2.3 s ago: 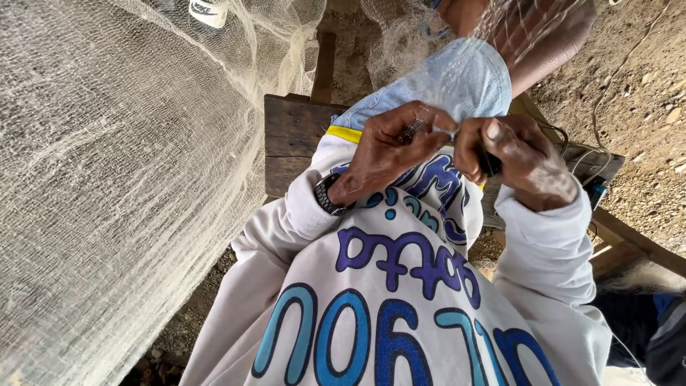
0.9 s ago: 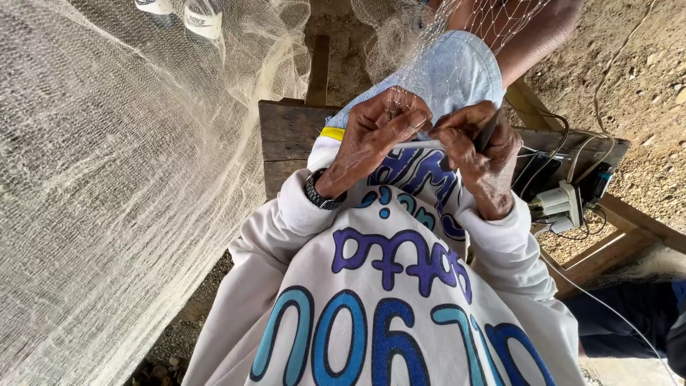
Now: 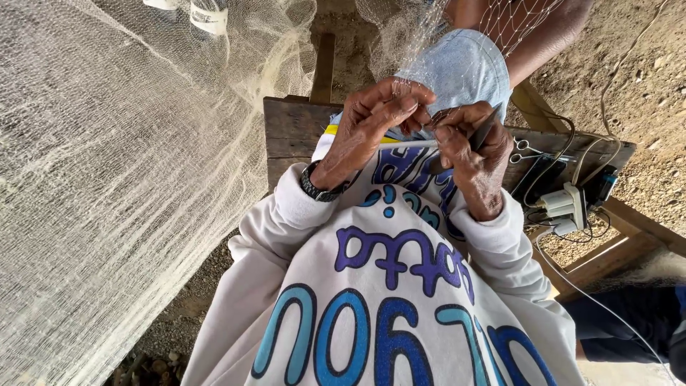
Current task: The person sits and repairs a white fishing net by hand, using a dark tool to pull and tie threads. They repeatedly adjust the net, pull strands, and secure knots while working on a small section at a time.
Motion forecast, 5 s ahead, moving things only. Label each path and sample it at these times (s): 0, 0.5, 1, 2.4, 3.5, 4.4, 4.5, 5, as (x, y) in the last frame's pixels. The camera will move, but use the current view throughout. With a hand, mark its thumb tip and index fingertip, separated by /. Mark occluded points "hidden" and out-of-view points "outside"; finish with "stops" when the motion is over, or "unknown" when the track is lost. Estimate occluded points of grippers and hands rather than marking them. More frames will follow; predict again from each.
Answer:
white fishing net: (420, 70) (429, 66) (426, 73) (413, 73) stops
dark knife-like tool: (478, 135) (474, 138) (465, 138) (467, 192) (464, 181) stops
left hand: (413, 96)/(432, 97) (429, 109)/(433, 99) (442, 123)/(446, 106) (424, 109)/(430, 97) (430, 113)/(430, 102) (427, 110)/(427, 103) stops
right hand: (439, 127)/(442, 124) (439, 126)/(439, 124) (427, 128)/(433, 120) (475, 163)/(457, 139) (445, 121)/(429, 96) stops

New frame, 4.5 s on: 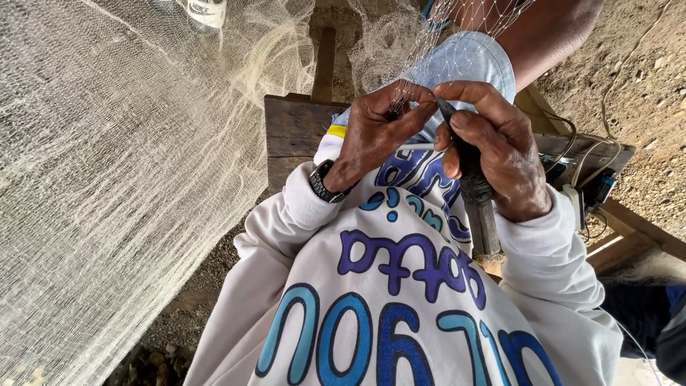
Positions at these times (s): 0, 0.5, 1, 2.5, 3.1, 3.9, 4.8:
white fishing net: (420, 69) (419, 68) (433, 77) (430, 66) (430, 56) (452, 18) outside
dark knife-like tool: (474, 177) (473, 176) (471, 171) (482, 171) (501, 162) (492, 143) (536, 143)
left hand: (435, 105)/(438, 98) (434, 103)/(438, 97) (434, 114)/(433, 113) (431, 104)/(440, 104) (424, 96)/(435, 93) (447, 53)/(463, 67) outside
right hand: (454, 116)/(440, 92) (453, 115)/(441, 91) (456, 105)/(446, 84) (464, 111)/(448, 88) (495, 100)/(485, 73) (516, 101)/(500, 88) (553, 87)/(556, 79)

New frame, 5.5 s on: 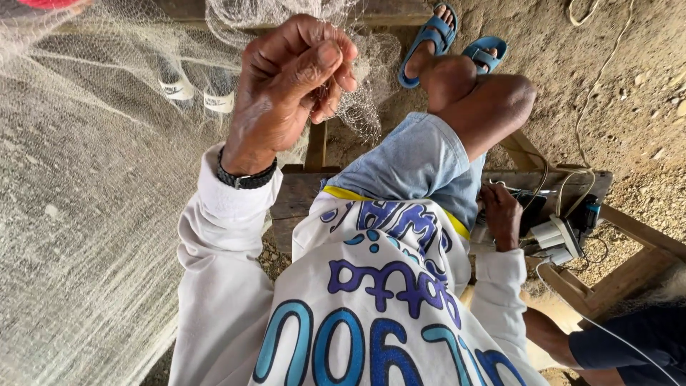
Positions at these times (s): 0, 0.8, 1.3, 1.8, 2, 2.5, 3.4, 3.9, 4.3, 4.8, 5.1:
white fishing net: (352, 70) (398, 111) (446, 40) (410, 7) (393, 17) (389, 12) (401, 28) (416, 40) (437, 51) (455, 58) (448, 65)
left hand: (329, 54)/(346, 56) (377, 165)/(386, 160) (410, 192)/(416, 179) (373, 54)/(420, 51) (357, 70)/(362, 70) (330, 67)/(334, 74) (369, 94)/(374, 103) (394, 96)/(398, 109) (386, 75)/(397, 85) (398, 64)/(411, 63) (391, 62)/(407, 63)
right hand: (485, 190)/(483, 189) (496, 176)/(498, 164) (457, 23)/(455, 10) (372, 115)/(360, 100) (447, 62)/(403, 77) (478, 26)/(465, 18) (494, 28)/(480, 29) (467, 61)/(453, 18) (523, 105)/(521, 97) (529, 130)/(529, 129) (536, 123)/(532, 121)

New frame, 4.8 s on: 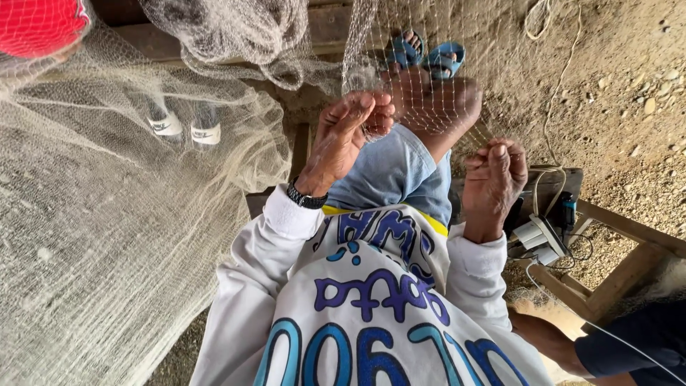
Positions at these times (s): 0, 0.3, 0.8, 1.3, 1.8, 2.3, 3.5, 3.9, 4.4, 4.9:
white fishing net: (423, 91) (418, 97) (413, 101) (417, 96) (415, 81) (463, 101) (454, 99) stops
left hand: (371, 100)/(383, 98) (364, 99)/(380, 99) (358, 115)/(378, 114) (356, 111)/(371, 114) (339, 102)/(350, 104) (360, 95)/(355, 72) (448, 131)/(454, 132) (451, 132)/(454, 131) (443, 129)/(445, 139) (431, 128)/(433, 138)
right hand: (501, 149)/(501, 148) (506, 143)/(503, 141) (509, 128)/(513, 126) (512, 127)/(508, 119) (494, 124)/(489, 114) (491, 150)/(488, 146) (474, 138)/(462, 129) (464, 135)/(463, 129) (466, 134)/(463, 133) (470, 133)/(463, 126)

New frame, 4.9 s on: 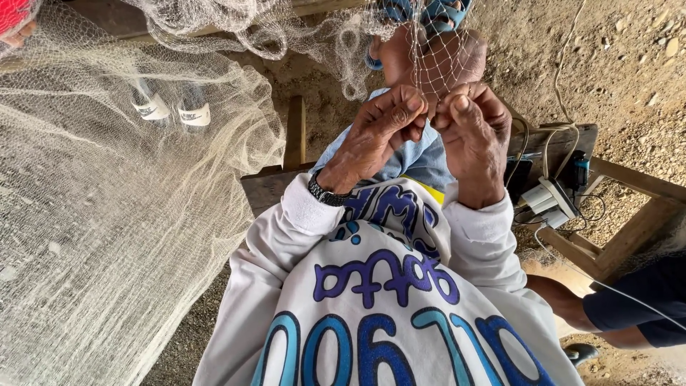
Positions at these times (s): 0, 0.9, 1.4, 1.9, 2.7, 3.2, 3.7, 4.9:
left hand: (417, 103)/(421, 114) (442, 112)/(443, 117) (426, 116)/(428, 134) (417, 107)/(418, 118) (433, 116)/(435, 122) (422, 123)/(423, 137) (427, 112)/(432, 113) (421, 125)/(425, 137)
right hand: (463, 104)/(455, 96) (449, 112)/(446, 118) (453, 117)/(443, 113) (452, 121)/(449, 116) (445, 124)/(447, 129) (453, 119)/(448, 114) (443, 132)/(442, 130) (453, 126)/(449, 120)

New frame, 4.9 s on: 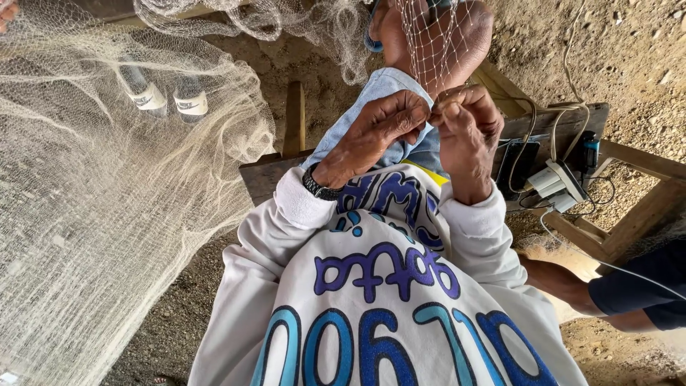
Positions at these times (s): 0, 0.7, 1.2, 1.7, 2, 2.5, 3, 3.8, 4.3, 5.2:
white fishing net: (437, 59) (439, 60) (442, 61) (430, 62) (416, 52) (407, 16) outside outside outside outside
left hand: (419, 111)/(423, 123) (422, 97)/(429, 100) (435, 105)/(436, 112) (428, 104)/(427, 117) (410, 100)/(414, 113) (410, 125)/(405, 132) (296, 133)/(309, 121) (289, 69)/(329, 11) (252, 22)/(281, 9) (226, 44)/(254, 38)
right hand: (454, 111)/(449, 104) (441, 119)/(441, 116) (435, 114)/(436, 118) (444, 114)/(441, 113) (470, 86)/(444, 74) (437, 32)/outside outside (324, 68)/(323, 61) outside outside

